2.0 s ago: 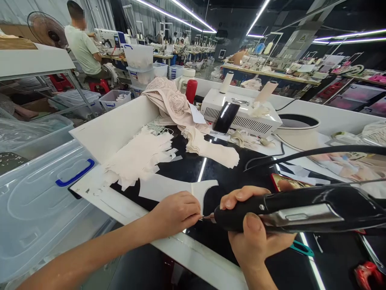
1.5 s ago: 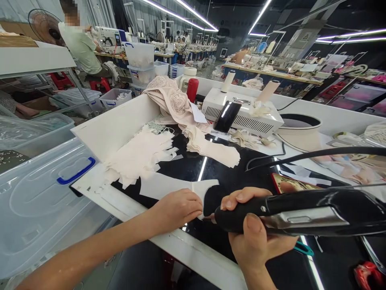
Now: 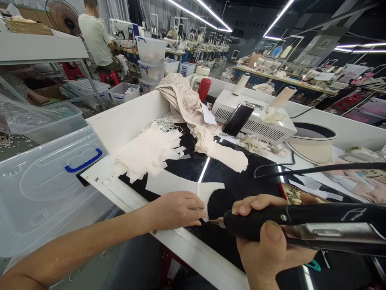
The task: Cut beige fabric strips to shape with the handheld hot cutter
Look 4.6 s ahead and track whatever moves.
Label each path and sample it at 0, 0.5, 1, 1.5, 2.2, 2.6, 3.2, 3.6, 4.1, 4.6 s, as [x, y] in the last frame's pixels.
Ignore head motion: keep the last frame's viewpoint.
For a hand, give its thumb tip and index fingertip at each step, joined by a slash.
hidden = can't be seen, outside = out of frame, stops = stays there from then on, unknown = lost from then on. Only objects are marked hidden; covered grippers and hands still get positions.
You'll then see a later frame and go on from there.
black handheld hot cutter: [314, 225] [314, 224] [314, 224] [319, 221] [315, 221] [309, 219] [306, 217] [355, 216] [339, 206] [334, 204]
curved beige fabric piece: [183, 187] [183, 186] [182, 186] [182, 186] [183, 187] [182, 187] [183, 188] [178, 198] [171, 193] [169, 191]
left hand: [201, 225]/[205, 217] [203, 224]/[203, 216] [202, 224]/[203, 216] [203, 223]/[203, 216] [203, 223]/[203, 218] [203, 223]/[203, 218] [203, 224]/[203, 217] [196, 245]/[199, 235] [213, 220]/[222, 216] [210, 219]/[220, 213]
right hand: [261, 210]/[298, 195] [261, 210]/[303, 196] [261, 208]/[305, 196] [262, 205]/[304, 190] [260, 206]/[303, 189] [257, 203]/[298, 189] [254, 205]/[292, 191] [287, 198]/[335, 190] [283, 193]/[326, 185] [274, 192]/[320, 185]

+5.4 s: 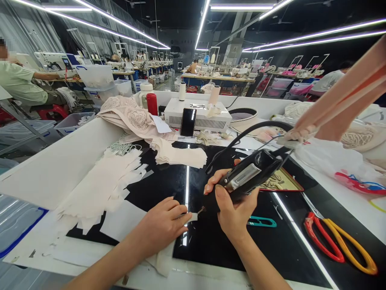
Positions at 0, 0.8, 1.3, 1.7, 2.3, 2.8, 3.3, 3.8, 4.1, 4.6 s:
black handheld hot cutter: [244, 175] [245, 178] [253, 184] [251, 184] [251, 187] [253, 191] [248, 186] [230, 182] [241, 183] [240, 181]
left hand: [189, 226]/[192, 218] [187, 226]/[191, 217] [187, 226]/[191, 217] [187, 226]/[192, 217] [182, 223]/[191, 223] [175, 224]/[186, 226] stops
right hand: [213, 183]/[233, 173] [211, 183]/[234, 171] [217, 188]/[238, 174] [217, 190]/[237, 175] [214, 193]/[227, 187] [216, 194]/[238, 176] [215, 189]/[237, 169] [200, 184]/[220, 165] [209, 185]/[231, 166] [211, 184]/[232, 166]

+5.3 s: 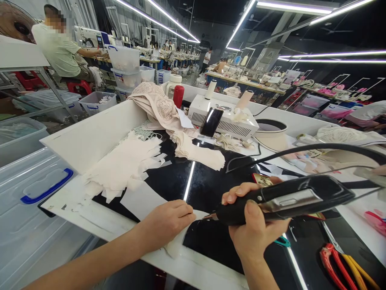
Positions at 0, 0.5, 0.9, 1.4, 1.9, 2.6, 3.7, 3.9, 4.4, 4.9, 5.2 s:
black handheld hot cutter: [283, 201] [281, 200] [280, 201] [284, 205] [295, 221] [292, 228] [256, 194] [257, 195] [249, 189] [240, 184] [243, 184]
curved beige fabric piece: [153, 203] [152, 203] [153, 203] [158, 206] [161, 206] [162, 208] [162, 207] [162, 207] [161, 206] [161, 203] [161, 203]
left hand: [187, 216]/[196, 219] [184, 216]/[196, 218] [185, 217]/[196, 217] [169, 223]/[188, 222] [171, 221]/[188, 219] [194, 263]/[196, 225] [192, 267]/[196, 227] [189, 267]/[195, 229] [188, 265]/[195, 229] [189, 261]/[196, 228] [188, 257]/[194, 226]
right hand: [241, 194]/[268, 179] [242, 195]/[267, 181] [241, 193]/[269, 181] [240, 196]/[270, 187] [243, 209]/[278, 196] [241, 217]/[275, 202] [222, 190]/[249, 177] [222, 191]/[250, 177] [215, 185]/[241, 172] [211, 182]/[235, 171] [213, 181]/[239, 170]

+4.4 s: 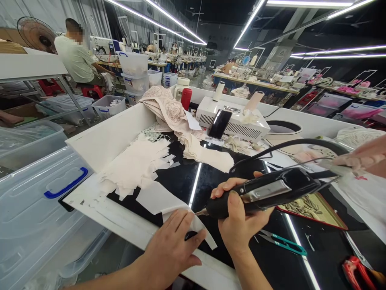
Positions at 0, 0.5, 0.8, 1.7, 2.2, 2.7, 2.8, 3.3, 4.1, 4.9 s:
black handheld hot cutter: [262, 191] [253, 186] [256, 186] [319, 230] [305, 225] [306, 225] [306, 226] [310, 227] [305, 220] [289, 206]
curved beige fabric piece: [170, 205] [170, 203] [170, 202] [181, 204] [181, 205] [182, 209] [182, 210] [179, 212] [177, 208] [177, 208]
left hand: [197, 266]/[204, 230] [198, 262]/[205, 229] [197, 258]/[203, 227] [187, 215]/[190, 210] [186, 216]/[191, 210] [185, 217]/[187, 224] [195, 228]/[200, 232] [200, 237]/[208, 235] [196, 231]/[204, 232] [195, 233]/[204, 231]
right hand: [227, 186]/[254, 174] [222, 183]/[247, 173] [224, 183]/[251, 172] [267, 218]/[295, 199] [254, 215]/[284, 198] [256, 217]/[285, 200] [255, 217]/[284, 200] [256, 219]/[284, 200] [257, 211]/[287, 195] [245, 195]/[273, 183]

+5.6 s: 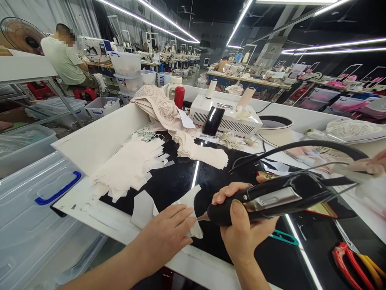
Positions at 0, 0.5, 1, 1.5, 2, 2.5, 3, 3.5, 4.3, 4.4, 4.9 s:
black handheld hot cutter: [268, 198] [267, 198] [267, 198] [266, 190] [254, 186] [255, 187] [264, 192] [273, 193] [277, 194] [277, 194] [276, 190]
curved beige fabric piece: [174, 207] [174, 211] [174, 211] [174, 212] [175, 212] [178, 216] [178, 229] stops
left hand: [195, 237]/[197, 222] [190, 228]/[194, 215] [186, 228]/[194, 219] [186, 230]/[194, 221] [187, 230]/[194, 221] [189, 238]/[197, 224] [181, 203]/[197, 207] [173, 200]/[193, 209] [172, 200]/[192, 211] [172, 201]/[192, 212] [175, 204]/[192, 215]
right hand: [229, 193]/[258, 182] [228, 194]/[257, 182] [229, 194]/[258, 182] [231, 187]/[259, 174] [224, 183]/[251, 174] [224, 183]/[251, 173] [225, 187]/[256, 175] [227, 189]/[258, 178] [225, 189]/[256, 179] [225, 189]/[256, 178] [227, 185]/[256, 176]

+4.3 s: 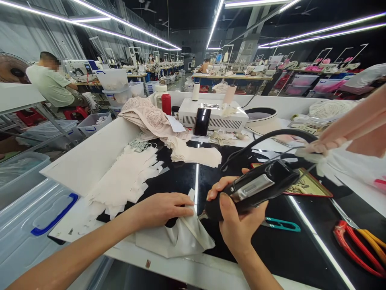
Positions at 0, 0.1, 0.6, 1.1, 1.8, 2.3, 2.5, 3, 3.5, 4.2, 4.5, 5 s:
black handheld hot cutter: [251, 188] [251, 189] [249, 184] [241, 178] [231, 172] [233, 170] [236, 169] [284, 169] [366, 188] stops
curved beige fabric piece: [180, 234] [180, 234] [181, 235] [181, 236] [182, 236] [181, 236] [181, 234] [188, 240] [199, 220] [174, 213] [172, 201] [191, 156]
left hand: [172, 208]/[193, 215] [172, 209]/[193, 216] [176, 211]/[194, 219] [176, 212]/[194, 220] [178, 213]/[196, 219] [175, 211]/[195, 219] [172, 210]/[195, 217] [200, 223]/[202, 220] [194, 207]/[194, 214] [182, 204]/[174, 200] [174, 186]/[164, 187] [178, 144]/[173, 147]
right hand: [216, 189]/[242, 174] [216, 189]/[242, 174] [217, 184]/[242, 172] [216, 179]/[238, 168] [212, 173]/[234, 163] [213, 171]/[235, 162] [213, 172]/[234, 167] [240, 175]/[258, 167] unknown

